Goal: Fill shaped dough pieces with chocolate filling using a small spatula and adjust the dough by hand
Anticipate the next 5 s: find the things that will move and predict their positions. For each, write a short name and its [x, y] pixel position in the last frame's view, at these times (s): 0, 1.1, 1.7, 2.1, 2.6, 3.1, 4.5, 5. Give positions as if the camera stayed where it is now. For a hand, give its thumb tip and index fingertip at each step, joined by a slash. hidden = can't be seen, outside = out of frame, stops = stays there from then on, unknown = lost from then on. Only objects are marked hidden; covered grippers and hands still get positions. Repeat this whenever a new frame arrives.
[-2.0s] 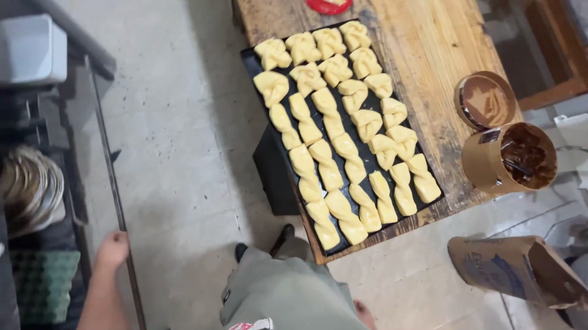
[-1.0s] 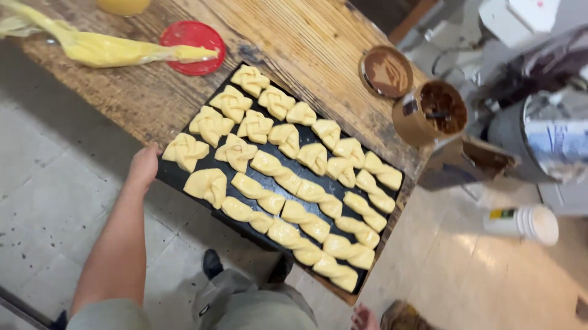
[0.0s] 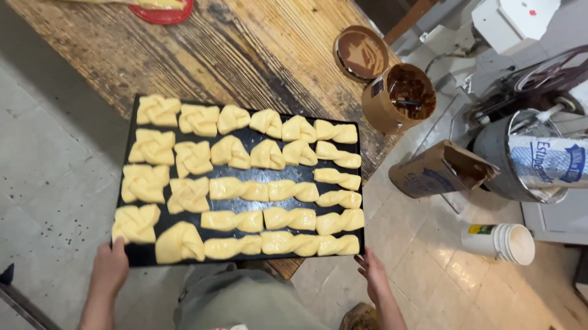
black baking tray of shaped dough pieces: [243, 182] [237, 165] [245, 167] [255, 186] [259, 168] [249, 145] [282, 129] [282, 129]
left hand: [120, 237]/[116, 248] [139, 264]/[169, 270] [116, 217]/[135, 224] [136, 273]/[169, 270] [202, 274]/[215, 276] [243, 255]/[246, 247] [293, 246]/[280, 248] [365, 181]/[349, 176]
right hand: [370, 248]/[361, 244] [284, 292]/[271, 290] [273, 301]/[271, 287] [333, 305]/[321, 289] [377, 253]/[359, 238] [370, 230]/[361, 223] [381, 167]/[373, 169] [383, 170]/[370, 157]

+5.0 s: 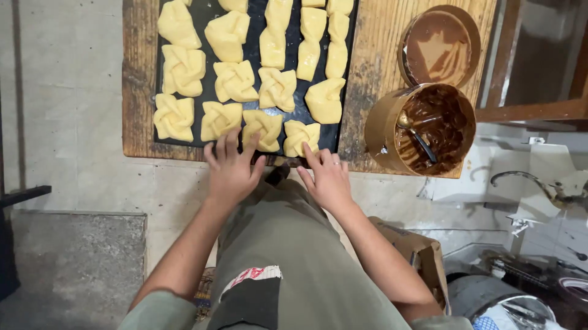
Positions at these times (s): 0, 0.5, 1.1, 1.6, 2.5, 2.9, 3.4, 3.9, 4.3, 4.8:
metal spoon with black handle: [416, 138] [416, 138] [416, 138] [416, 138] [416, 138] [416, 138] [416, 138] [416, 138] [414, 128] [448, 120]
left hand: [264, 156]/[257, 135] [278, 148]/[264, 134] [226, 140]/[218, 124] [224, 111]/[215, 98] [172, 128]/[160, 113] [173, 137]/[161, 117] [158, 120]/[152, 121] [201, 124]/[207, 126] [311, 167]/[313, 164] [391, 145]/[393, 128]
right hand: [300, 170]/[304, 146] [292, 163]/[301, 141] [289, 135]/[290, 122] [258, 102]/[270, 87] [231, 123]/[234, 110] [161, 93]/[169, 70] [181, 93]/[190, 91] [418, 142]/[422, 146] [427, 142]/[422, 145] [454, 123]/[450, 122]

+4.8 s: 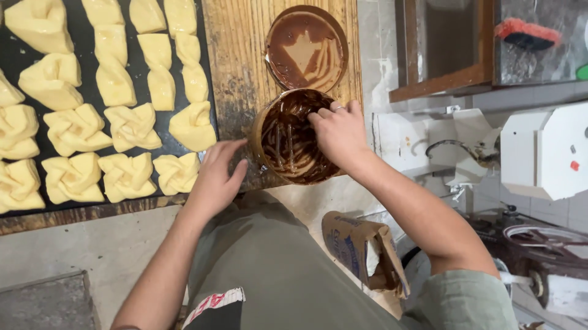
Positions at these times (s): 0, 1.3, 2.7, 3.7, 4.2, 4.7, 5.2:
metal spoon with black handle: [311, 119] [282, 121] [267, 189] [207, 189] [228, 181] [212, 187] [209, 182]
left hand: [244, 161]/[246, 142] [256, 139]/[257, 121] [185, 229]/[189, 217] [186, 209]/[173, 187] [159, 205]/[146, 183] [183, 203]/[168, 183] [176, 199]/[169, 179]
right hand: [316, 122]/[314, 121] [285, 126]/[287, 122] [288, 195]/[276, 188] [222, 194]/[215, 189] [247, 188]/[238, 182] [226, 194]/[220, 187] [219, 191]/[218, 183]

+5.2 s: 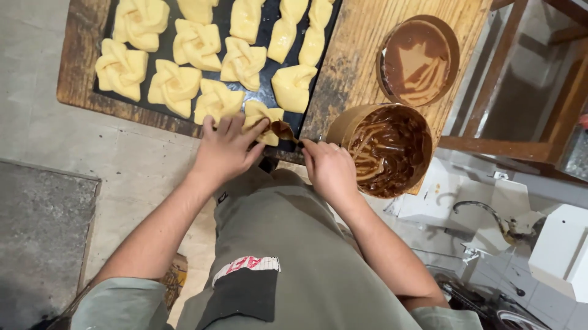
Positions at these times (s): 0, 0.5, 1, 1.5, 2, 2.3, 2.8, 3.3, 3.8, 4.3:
metal spoon with black handle: [296, 140] [403, 158] [387, 134] [378, 135] [375, 137] [377, 141] [390, 156] [265, 138] [239, 127] [240, 129]
left hand: [264, 142]/[265, 122] [299, 139]/[299, 115] [362, 134]/[360, 105] [358, 130]/[358, 99] [357, 131]/[359, 100] [356, 131]/[357, 102] [323, 142]/[331, 132] [217, 162]/[210, 129] [207, 143]/[211, 114] [216, 143]/[212, 112]
right hand: [305, 152]/[303, 145] [413, 174]/[411, 167] [393, 143]/[388, 133] [383, 140]/[381, 131] [383, 145]/[378, 134] [387, 147]/[381, 137] [410, 176]/[402, 162] [282, 146]/[273, 137] [254, 134]/[250, 127] [255, 131]/[248, 128]

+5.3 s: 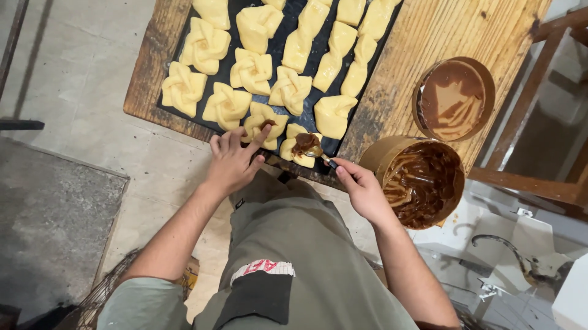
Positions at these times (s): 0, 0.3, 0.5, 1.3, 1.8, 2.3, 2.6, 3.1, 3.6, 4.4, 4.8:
metal spoon with black handle: [322, 156] [318, 155] [291, 145] [323, 147] [434, 193] [427, 160] [422, 161] [418, 167] [414, 173] [370, 175] [242, 136]
left hand: [265, 157]/[268, 128] [263, 154]/[266, 133] [264, 149]/[263, 137] [260, 157]/[255, 147] [357, 177]/[364, 155] [402, 164]/[400, 142] [404, 163]/[401, 139] [404, 157]/[404, 134] [401, 158]/[405, 138] [282, 151]/[292, 139] [192, 133]/[202, 110]
right hand: [339, 167]/[329, 158] [335, 167]/[326, 157] [305, 156]/[300, 148] [336, 159]/[330, 150] [447, 207]/[441, 201] [441, 176]/[430, 163] [429, 168]/[422, 163] [410, 177]/[405, 173] [428, 181]/[417, 176] [384, 197]/[378, 180] [260, 154]/[256, 139]

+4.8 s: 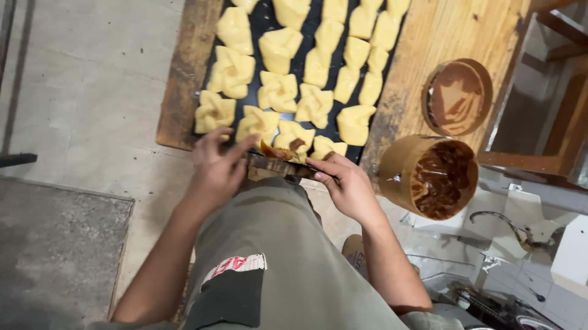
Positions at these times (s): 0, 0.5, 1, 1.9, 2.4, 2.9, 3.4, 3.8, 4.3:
metal spoon with black handle: [296, 159] [281, 150] [278, 153] [289, 153] [301, 150] [309, 149] [303, 156] [276, 149] [287, 152]
left hand: [245, 161]/[255, 139] [214, 148]/[258, 134] [230, 138]/[262, 131] [225, 132]/[255, 129] [229, 130]/[255, 124] [238, 137]/[250, 126] [246, 145]/[255, 122] [249, 138]/[253, 117] [254, 150]/[262, 133]
right hand: [315, 174]/[308, 160] [295, 164]/[287, 151] [294, 166]/[285, 152] [309, 164]/[300, 156] [319, 161]/[308, 153] [325, 163]/[315, 154] [318, 169]/[310, 161] [285, 160]/[283, 150] [295, 165]/[292, 155]

